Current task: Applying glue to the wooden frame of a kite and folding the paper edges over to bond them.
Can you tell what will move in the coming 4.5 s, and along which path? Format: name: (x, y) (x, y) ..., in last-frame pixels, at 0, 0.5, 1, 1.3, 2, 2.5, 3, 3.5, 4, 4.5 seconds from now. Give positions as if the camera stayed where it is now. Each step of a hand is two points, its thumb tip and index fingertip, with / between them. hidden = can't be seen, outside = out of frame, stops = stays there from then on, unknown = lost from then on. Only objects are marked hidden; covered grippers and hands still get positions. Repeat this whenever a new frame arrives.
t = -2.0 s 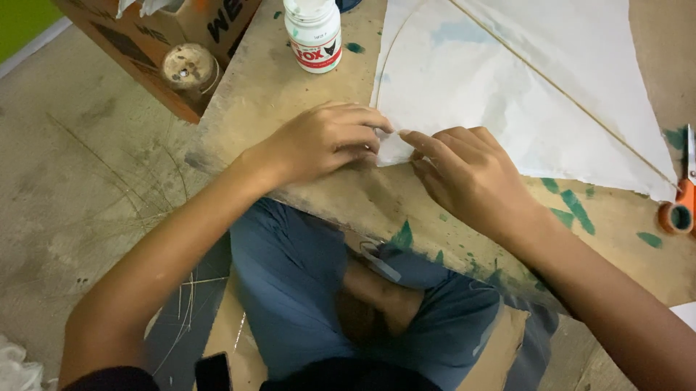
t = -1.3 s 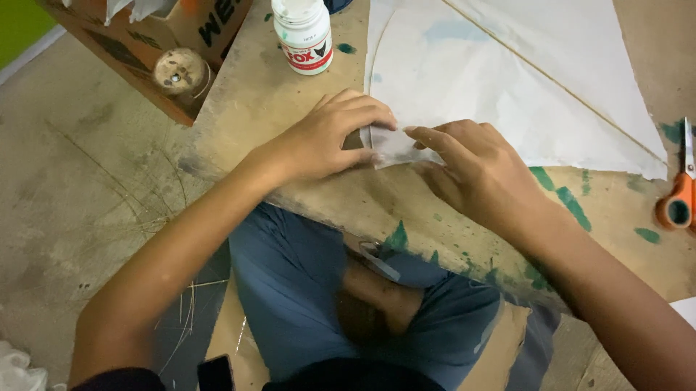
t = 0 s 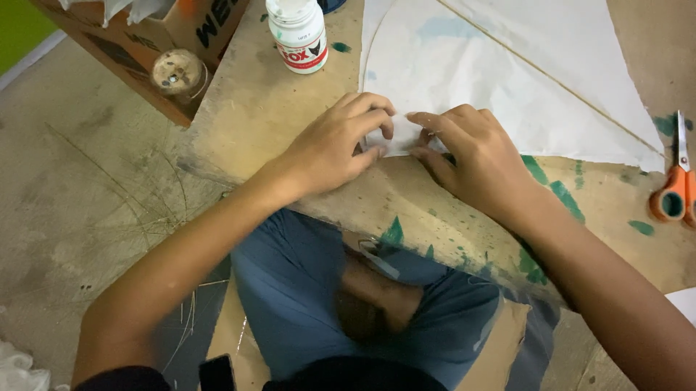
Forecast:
white paper kite with bamboo frame: (502, 48) (503, 47) (503, 43) (500, 39) (491, 27) (490, 26) (491, 27) (500, 26) (513, 16) (518, 13)
left hand: (380, 149)/(384, 141) (395, 158)/(388, 145) (405, 150)/(397, 145) (435, 153)/(418, 143) (471, 147)/(457, 147) (469, 137)/(449, 144) (455, 141)/(437, 134) (436, 123)/(426, 111) (485, 120)/(481, 103) (518, 146)/(513, 139)
right hand: (417, 149)/(411, 120) (439, 151)/(432, 121) (470, 148)/(460, 111) (488, 147)/(478, 108) (523, 148)/(520, 110) (528, 137)/(529, 98) (563, 127)/(560, 98) (578, 157)/(568, 115) (564, 161)/(551, 124) (573, 176)/(570, 126)

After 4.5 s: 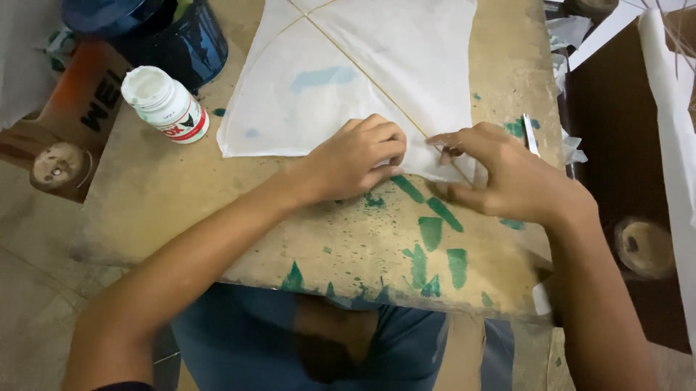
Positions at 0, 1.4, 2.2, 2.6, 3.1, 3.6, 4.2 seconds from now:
white paper kite with bamboo frame: (357, 65) (369, 69) (370, 65) (371, 67) (368, 68) (375, 72) (369, 65)
left hand: (396, 172)/(389, 168) (411, 215)/(415, 199) (413, 205)/(416, 192) (381, 137)/(384, 113) (375, 155)/(375, 118) (380, 146)/(382, 112) (378, 191)/(381, 178)
right hand: (438, 194)/(431, 149) (432, 191)/(422, 141) (432, 191)/(423, 162) (438, 220)/(423, 172) (420, 268)/(402, 197) (462, 251)/(450, 194) (417, 202)/(413, 173)

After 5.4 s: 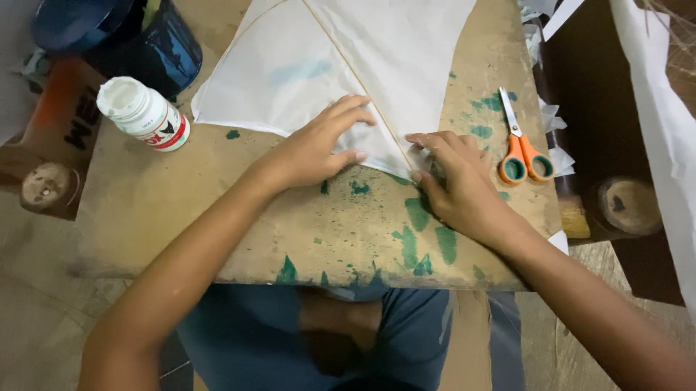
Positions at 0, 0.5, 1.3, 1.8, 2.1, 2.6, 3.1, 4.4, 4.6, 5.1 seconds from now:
white paper kite with bamboo frame: (337, 54) (346, 50) (342, 49) (347, 54) (353, 56) (358, 55) (359, 60) (369, 61) (380, 57) (394, 58)
left hand: (363, 160)/(373, 129) (389, 163)/(392, 131) (392, 161)/(389, 130) (386, 171)/(404, 125) (388, 157)/(396, 114) (396, 179)/(409, 134) (334, 130)/(322, 84) (393, 186)/(395, 136) (385, 187)/(392, 128) (346, 159)/(349, 100)
right hand: (417, 173)/(408, 139) (414, 179)/(410, 138) (410, 177)/(411, 142) (438, 147)/(428, 124) (435, 155)/(423, 130) (437, 156)/(425, 133) (430, 164)/(417, 140) (430, 161)/(411, 147) (431, 159)/(411, 147) (462, 137)/(430, 129)

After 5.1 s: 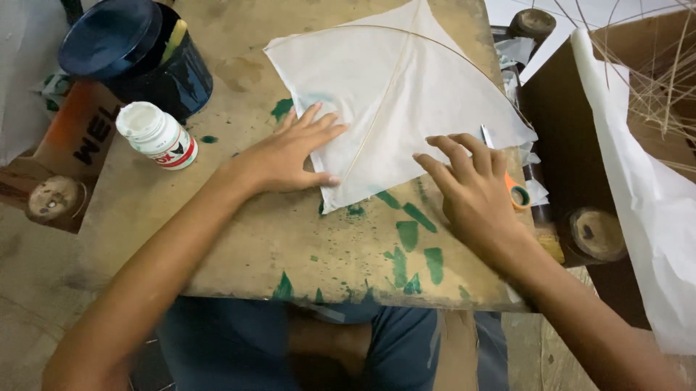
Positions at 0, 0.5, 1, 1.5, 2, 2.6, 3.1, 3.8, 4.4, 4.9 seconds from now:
white paper kite with bamboo frame: (389, 96) (396, 97) (391, 90) (377, 85) (383, 86) (378, 88) (368, 89) (371, 85) (381, 107) (365, 107)
orange-handled scissors: (507, 180) (507, 180) (507, 180) (507, 180) (507, 180) (498, 167) (520, 163) (507, 189) stops
left hand: (343, 182)/(348, 129) (347, 186)/(348, 144) (328, 152)/(338, 129) (326, 154)/(320, 127) (375, 170)/(380, 138) (438, 187)/(445, 158) (428, 194)/(433, 159) (309, 148)/(318, 122) (278, 132)/(268, 116) (308, 160)/(298, 134)
right hand: (449, 168)/(421, 160) (421, 180)/(392, 171) (404, 184)/(394, 159) (368, 192)/(360, 150) (416, 190)/(407, 149) (484, 207)/(485, 156) (475, 204)/(488, 155) (412, 196)/(394, 151) (365, 199)/(351, 152) (366, 226)/(346, 173)

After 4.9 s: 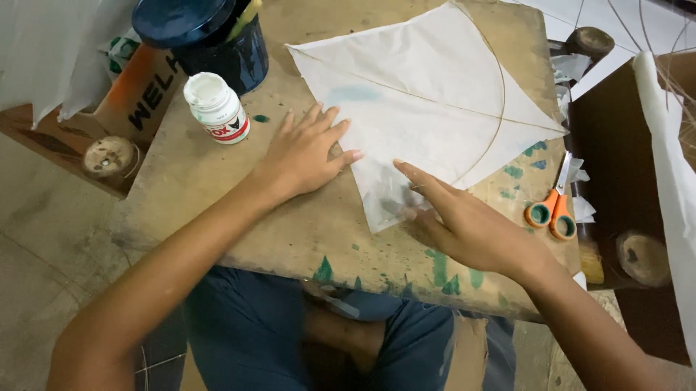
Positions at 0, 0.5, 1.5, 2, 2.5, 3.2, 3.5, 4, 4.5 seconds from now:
white paper kite with bamboo frame: (419, 103) (419, 100) (430, 124) (432, 117) stops
white glue jar with red label: (217, 109) (217, 109) (217, 109) (221, 113) (246, 109) (282, 110) (279, 109) (275, 108) (272, 105)
left hand: (359, 150)/(348, 123) (367, 144)/(345, 108) (346, 99)/(340, 87) (189, 78)/(200, 60) (215, 80)/(248, 78) (260, 75)/(290, 90) (256, 79)/(287, 91) (251, 79)/(285, 91) (247, 81)/(281, 91)
right hand: (417, 220)/(401, 166) (393, 188)/(383, 137) (395, 122)/(376, 70) (255, 120)/(223, 71) (269, 134)/(259, 106) (306, 165)/(307, 143) (300, 154)/(285, 144) (301, 148)/(283, 140) (290, 153)/(280, 141)

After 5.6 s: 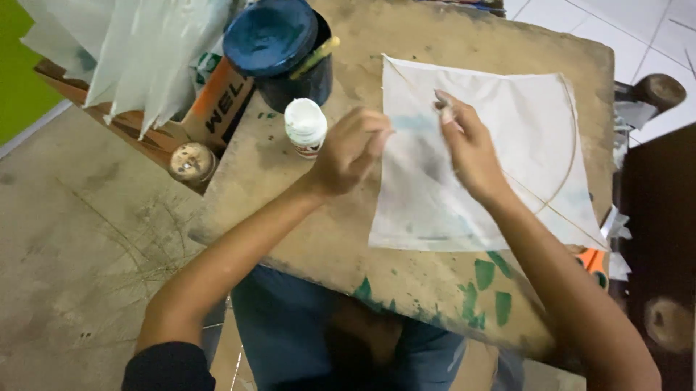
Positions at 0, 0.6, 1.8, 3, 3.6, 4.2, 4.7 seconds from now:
white paper kite with bamboo frame: (481, 159) (491, 154) (512, 170) stops
left hand: (386, 136)/(392, 134) (373, 141)/(357, 150) (351, 137)/(365, 110) (355, 145)/(368, 121) (360, 133)/(364, 109) (373, 144)/(381, 124) (373, 143)/(371, 121)
right hand: (442, 113)/(438, 91) (435, 179)/(438, 133) (410, 203)/(400, 160) (380, 182)/(385, 147) (403, 173)/(405, 138) (385, 178)/(387, 141) (386, 191)/(391, 150)

